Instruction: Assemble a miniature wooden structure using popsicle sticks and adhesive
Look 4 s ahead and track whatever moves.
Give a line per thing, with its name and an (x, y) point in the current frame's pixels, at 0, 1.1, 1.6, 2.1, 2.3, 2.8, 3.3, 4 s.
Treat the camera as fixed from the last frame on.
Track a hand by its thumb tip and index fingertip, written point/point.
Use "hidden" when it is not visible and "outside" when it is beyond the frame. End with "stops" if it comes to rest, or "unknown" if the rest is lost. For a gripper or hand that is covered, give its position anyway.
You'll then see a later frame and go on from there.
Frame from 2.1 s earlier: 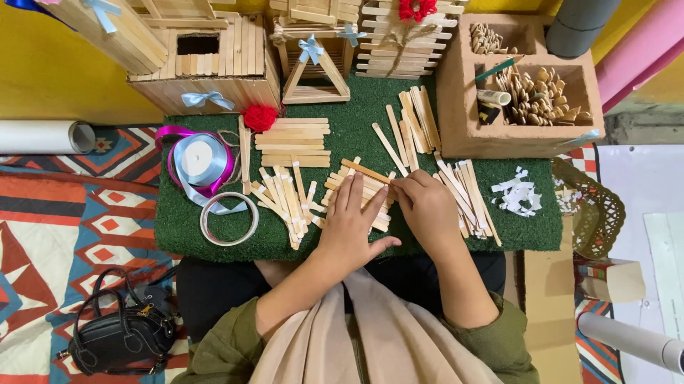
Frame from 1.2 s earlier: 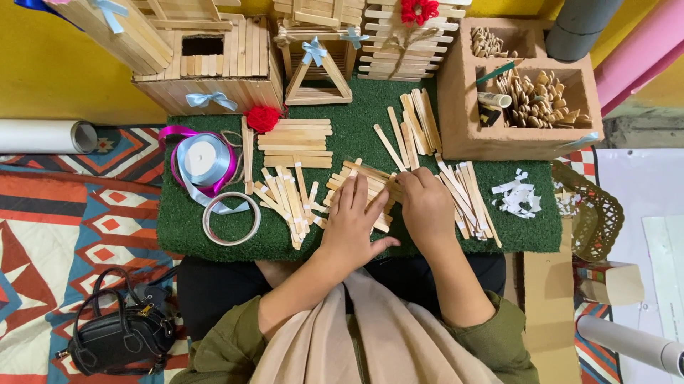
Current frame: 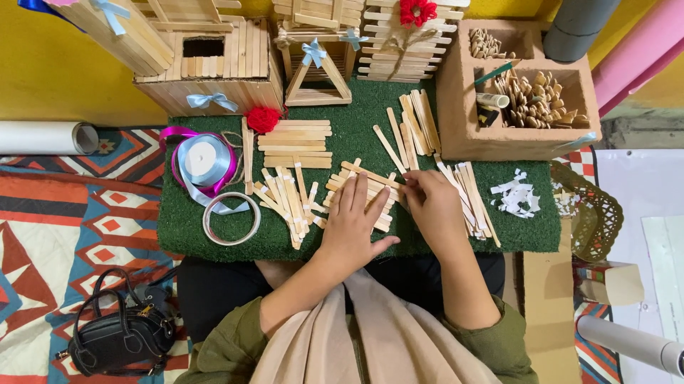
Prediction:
roll of white double-sided tape: (231, 219) (233, 215) (261, 209) (292, 197) (300, 194) (292, 186) (312, 195) (330, 218)
black-handled scissors: hidden (409, 217) (409, 217) (409, 217) (409, 217) (413, 214) (426, 222) (384, 225)
left hand: (399, 241)/(387, 190) (251, 234)/(239, 200) (263, 231)/(251, 195) (314, 221)/(310, 197) (318, 218)/(320, 194) (292, 202)/(298, 185) (312, 199)/(316, 182) (334, 216)/(336, 194)
right hand: (406, 188)/(405, 178) (456, 197)/(456, 193) (412, 199)/(410, 196) (326, 222)/(316, 199) (331, 220)/(320, 202) (424, 226)/(420, 214) (448, 256)/(444, 229) (411, 259)/(391, 220)

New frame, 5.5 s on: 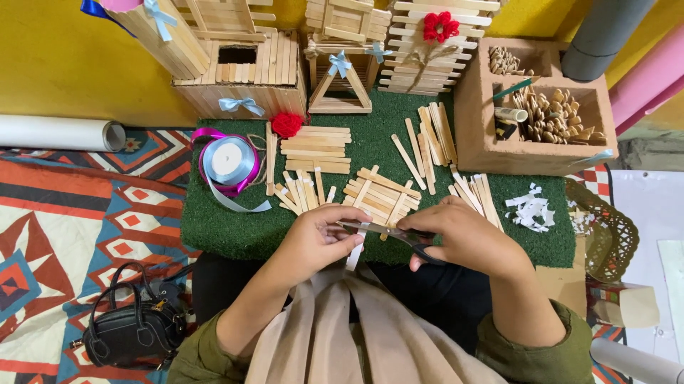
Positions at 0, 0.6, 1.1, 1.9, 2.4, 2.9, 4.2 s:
wooden popsicle stick: (390, 185) (390, 185) (390, 185) (390, 185) (390, 185) (390, 185) (361, 202)
roll of white double-sided tape: (357, 241) (358, 242) (355, 248) (342, 229) (360, 241) (366, 243) (254, 210)
black-handled scissors: (392, 233) (388, 232) (390, 239) (447, 203) stops
small piece of white tape: hidden hidden hidden hidden hidden (370, 227) (404, 214)
left hand: (361, 237)/(368, 217) (361, 242)/(367, 225) (362, 249)/(369, 226) (340, 235)/(342, 214) (363, 241)/(364, 216) (367, 257)/(369, 218) (374, 219)/(371, 192)
right hand: (406, 274)/(400, 236) (418, 248)/(405, 227) (401, 287)/(400, 233) (439, 240)/(464, 232) (395, 221)/(392, 215) (375, 222)/(376, 230) (388, 228)/(404, 221)

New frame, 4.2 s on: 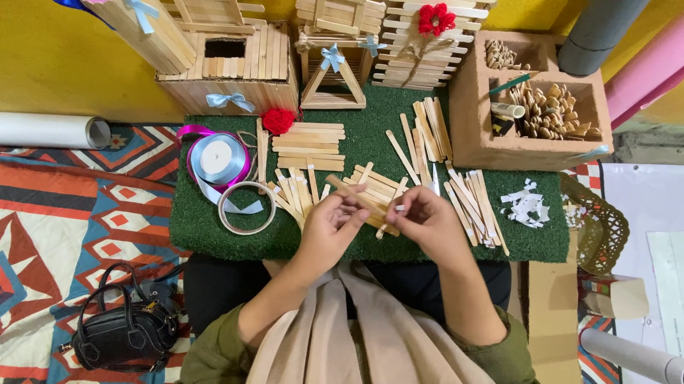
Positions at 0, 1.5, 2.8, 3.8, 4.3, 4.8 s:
small piece of white tape: (400, 208) (375, 210) (383, 218) (376, 208) stops
left hand: (369, 213)/(366, 186) (368, 206)/(376, 191) (384, 218)/(385, 208) (369, 204)/(379, 200) (369, 205)/(378, 203) (362, 204)/(370, 202)
right hand: (384, 222)/(399, 215) (373, 214)/(375, 216) (383, 214)/(382, 210) (382, 205)/(382, 208) (382, 209)/(381, 200) (388, 210)/(379, 202)

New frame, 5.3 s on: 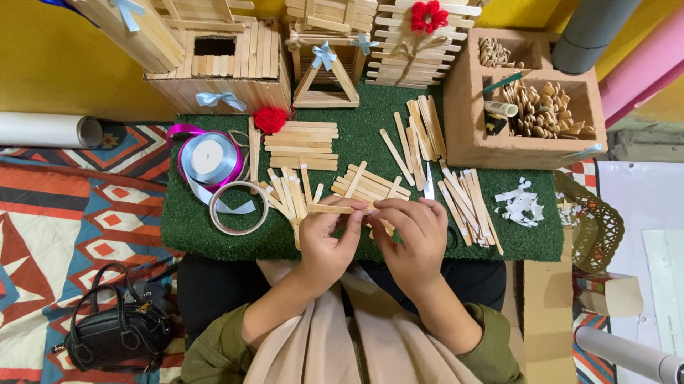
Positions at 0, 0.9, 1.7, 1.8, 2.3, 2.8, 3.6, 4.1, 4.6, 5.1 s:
wooden popsicle stick: (337, 209) (338, 216) (345, 219) (339, 218) (340, 219) (334, 216) (336, 221) (336, 221) (337, 228) (343, 241)
left hand: (356, 209)/(364, 207) (360, 210)/(367, 207) (363, 212)/(374, 209) (358, 210)/(369, 209) (358, 211)/(368, 207) (352, 210)/(362, 209) (357, 211)/(366, 208) (355, 211)/(366, 208) (360, 210)/(372, 217) (365, 220)/(380, 228)
right hand: (372, 211)/(372, 210) (376, 209)/(372, 214) (373, 203)/(376, 211) (374, 206)/(374, 214) (372, 206)/(375, 211) (373, 210)/(377, 217) (375, 210)/(373, 214) (372, 209)/(371, 212) (372, 215)/(370, 218) (378, 213)/(380, 191)

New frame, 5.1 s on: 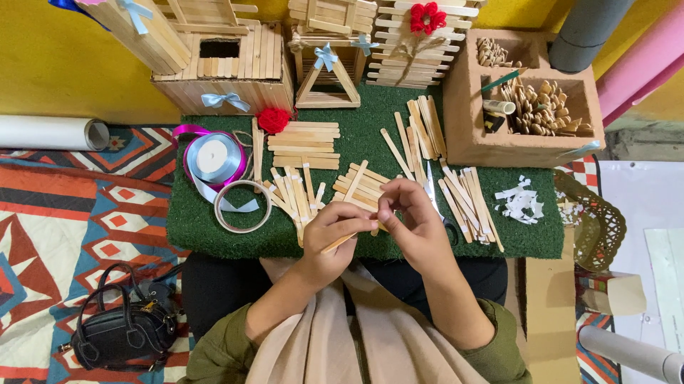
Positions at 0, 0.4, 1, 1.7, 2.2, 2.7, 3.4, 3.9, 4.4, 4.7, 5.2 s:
wooden popsicle stick: (344, 239) (334, 218) (348, 222) (337, 212) (338, 217) (347, 217) (334, 194) (331, 191) (369, 205) (391, 172) (378, 181)
small piece of white tape: hidden hidden hidden (368, 211) (367, 213) (376, 210) (471, 199) (521, 194) hidden hidden hidden
left hand: (365, 218)/(381, 226) (356, 209)/(367, 210) (365, 212)/(375, 213) (355, 210)/(363, 207) (358, 209)/(367, 206) (368, 213)/(374, 207) (343, 197)/(351, 189) (348, 194)/(352, 194) (375, 206)/(380, 209) (366, 209)/(361, 182) (364, 209)/(361, 181)
right hand: (379, 211)/(381, 190) (373, 214)/(376, 216) (377, 212)/(374, 211) (377, 210)/(372, 216) (375, 206)/(372, 211) (381, 205)/(378, 211) (519, 188)/(517, 188) (522, 191)/(527, 199) (400, 227)/(395, 220) (422, 195)/(418, 190) (410, 197)/(407, 192)

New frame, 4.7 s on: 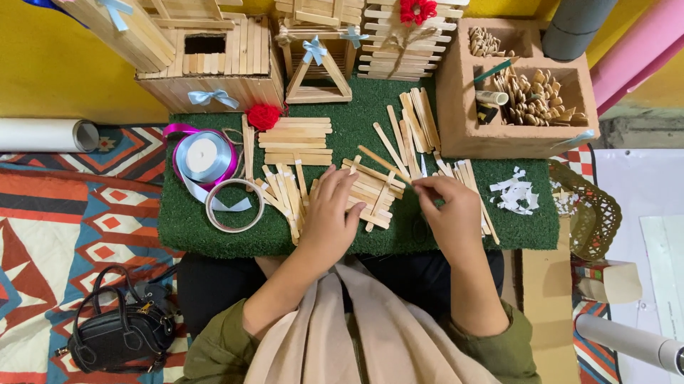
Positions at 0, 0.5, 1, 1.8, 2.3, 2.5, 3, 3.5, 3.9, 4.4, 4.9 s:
wooden popsicle stick: (386, 165) (374, 175) stops
right hand: (418, 188)/(414, 182) (406, 190)/(403, 185) (404, 192)/(400, 186) (404, 189)/(401, 184) (403, 192)/(399, 184) (405, 192)/(399, 188) (402, 192)/(398, 172) (403, 195)/(385, 183) (401, 200)/(385, 185) (398, 197)/(388, 187) (396, 195)/(387, 186)

